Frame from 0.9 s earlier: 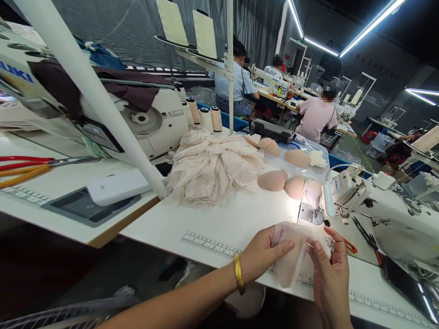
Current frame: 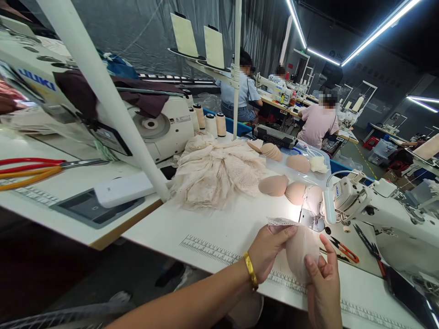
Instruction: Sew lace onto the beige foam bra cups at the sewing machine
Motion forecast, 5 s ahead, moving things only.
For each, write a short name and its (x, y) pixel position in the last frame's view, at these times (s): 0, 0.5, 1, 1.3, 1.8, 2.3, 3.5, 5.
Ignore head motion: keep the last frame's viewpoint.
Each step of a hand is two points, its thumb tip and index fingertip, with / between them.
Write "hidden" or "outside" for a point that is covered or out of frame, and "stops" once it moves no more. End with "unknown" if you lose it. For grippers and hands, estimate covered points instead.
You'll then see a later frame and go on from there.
sheer lace bra cup piece: (299, 247) (300, 246) (301, 244) (302, 241) (303, 268) (308, 261) (307, 246) (309, 236)
left hand: (300, 226)/(302, 226) (302, 226)/(306, 227) (306, 226)/(309, 228) (310, 224)/(310, 227) (292, 256)/(289, 268) (293, 245)/(304, 258) (294, 228)/(300, 238) (294, 226)/(304, 228)
right hand: (311, 253)/(321, 236) (313, 251)/(320, 237) (311, 251)/(321, 236) (308, 254)/(321, 236) (316, 242)/(312, 245) (325, 238)/(314, 238) (328, 237)/(317, 236) (327, 237)/(321, 228)

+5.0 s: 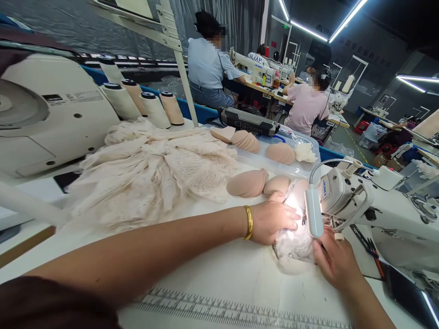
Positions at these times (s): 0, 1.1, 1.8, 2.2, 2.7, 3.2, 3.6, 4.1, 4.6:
sheer lace bra cup piece: (295, 245) (297, 236) (298, 235) (299, 235) (300, 236) (300, 235) (302, 234) (299, 222) (299, 207)
left hand: (277, 233)/(289, 235) (279, 233)/(292, 240) (279, 226)/(291, 233) (281, 227)/(294, 232) (278, 229)/(296, 234) (283, 229)/(295, 232) (287, 234)/(287, 234) (290, 239)/(285, 245) (295, 226)/(291, 228)
right hand: (318, 244)/(310, 234) (311, 244)/(301, 236) (313, 238)/(306, 227) (320, 235)/(317, 232) (320, 234)/(317, 231) (321, 235)/(319, 233) (317, 238)/(315, 233) (309, 248)/(302, 248) (310, 239)/(304, 230)

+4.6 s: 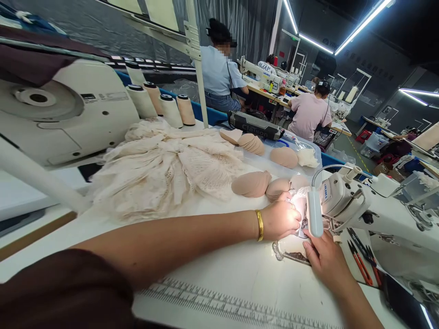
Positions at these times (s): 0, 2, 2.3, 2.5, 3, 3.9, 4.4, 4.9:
sheer lace bra cup piece: (299, 210) (293, 213) (291, 211) (292, 210) (286, 220) outside hidden hidden
sheer cream lace piece: hidden hidden hidden hidden hidden hidden (150, 170) (159, 125)
left hand: (295, 229)/(290, 230) (300, 233)/(294, 237) (301, 230)/(293, 235) (302, 236)/(294, 233) (266, 244)/(263, 248) outside (184, 165)/(191, 149) (160, 56)/(161, 57)
right hand: (308, 242)/(303, 233) (309, 242)/(303, 237) (309, 242)/(302, 236) (310, 242)/(303, 236) (289, 253)/(280, 239) unknown

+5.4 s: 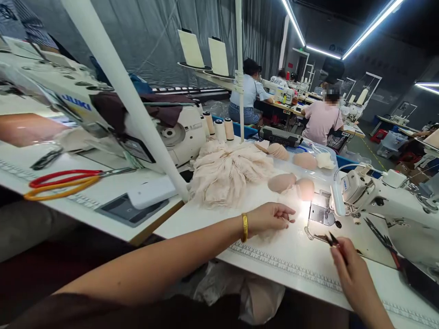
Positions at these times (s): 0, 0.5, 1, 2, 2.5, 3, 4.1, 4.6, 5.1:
sheer cream lace piece: (278, 224) (278, 240) (291, 221) (300, 249) (293, 252) (293, 250) (298, 240) (301, 244) (306, 213)
orange thread snips: (334, 241) (296, 237) (355, 250) (371, 249) stops
left hand: (291, 229)/(297, 215) (292, 245)/(305, 223) (277, 220)/(284, 215) (304, 230)/(291, 231) (297, 218)/(288, 224) (296, 217)/(279, 228) (299, 209)/(297, 209) (307, 233)/(307, 223) (298, 224)/(297, 227)
right hand: (334, 249)/(332, 248) (300, 241)/(302, 250) (349, 258)/(352, 242) (314, 234)/(306, 240) (315, 238)/(311, 243) (316, 245)/(313, 251) (327, 220)/(315, 227) (321, 230)/(320, 233) (321, 228)/(310, 229)

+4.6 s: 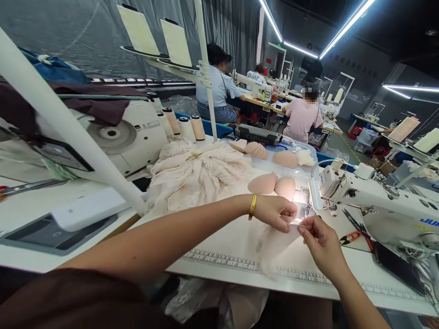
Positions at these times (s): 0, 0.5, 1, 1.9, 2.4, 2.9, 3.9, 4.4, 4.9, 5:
sheer cream lace piece: (281, 245) (287, 212) (291, 223) (296, 225) (297, 225) (297, 226) (296, 225) (284, 230) (289, 245) (288, 246)
left hand: (287, 232)/(288, 223) (280, 224)/(278, 227) (287, 224)/(283, 227) (297, 220)/(294, 222) (301, 216)/(300, 220) (301, 215)/(297, 219) (285, 220)/(295, 219) (271, 246)/(278, 256) (273, 227)/(277, 228) (277, 224)/(284, 228)
right hand: (301, 227)/(301, 230) (303, 225)/(292, 227) (311, 229)/(298, 227) (311, 225)/(302, 221) (312, 224)/(304, 223) (312, 225)/(304, 224) (303, 221)/(303, 213) (299, 235)/(305, 222) (300, 249)/(312, 232) (297, 253)/(310, 235)

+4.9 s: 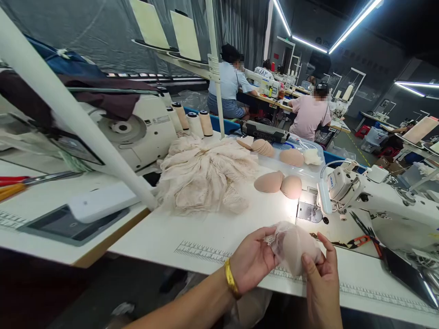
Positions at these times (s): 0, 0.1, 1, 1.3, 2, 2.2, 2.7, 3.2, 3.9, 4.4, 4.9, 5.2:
sheer cream lace piece: (295, 247) (294, 248) (296, 251) (310, 260) (304, 249) (305, 248) (304, 249) (307, 235) (308, 231) (312, 227) (312, 223) (307, 211)
left hand: (279, 227)/(283, 228) (284, 225)/(290, 230) (303, 237)/(304, 234) (302, 273)/(307, 271) (294, 240)/(297, 243) (298, 239)/(299, 240) (300, 239)/(299, 240) (299, 227)/(297, 228) (293, 216)/(295, 222) (306, 216)/(305, 222) (304, 221)/(307, 222) (303, 231)/(306, 221)
right hand: (306, 252)/(318, 234) (303, 256)/(317, 237) (305, 258)/(312, 239) (311, 257)/(314, 233) (323, 226)/(314, 230) (324, 226)/(314, 227) (324, 227)/(314, 226) (326, 226)/(314, 225) (321, 231)/(311, 234) (328, 225)/(320, 223) (329, 222)/(322, 217) (316, 230)/(309, 217)

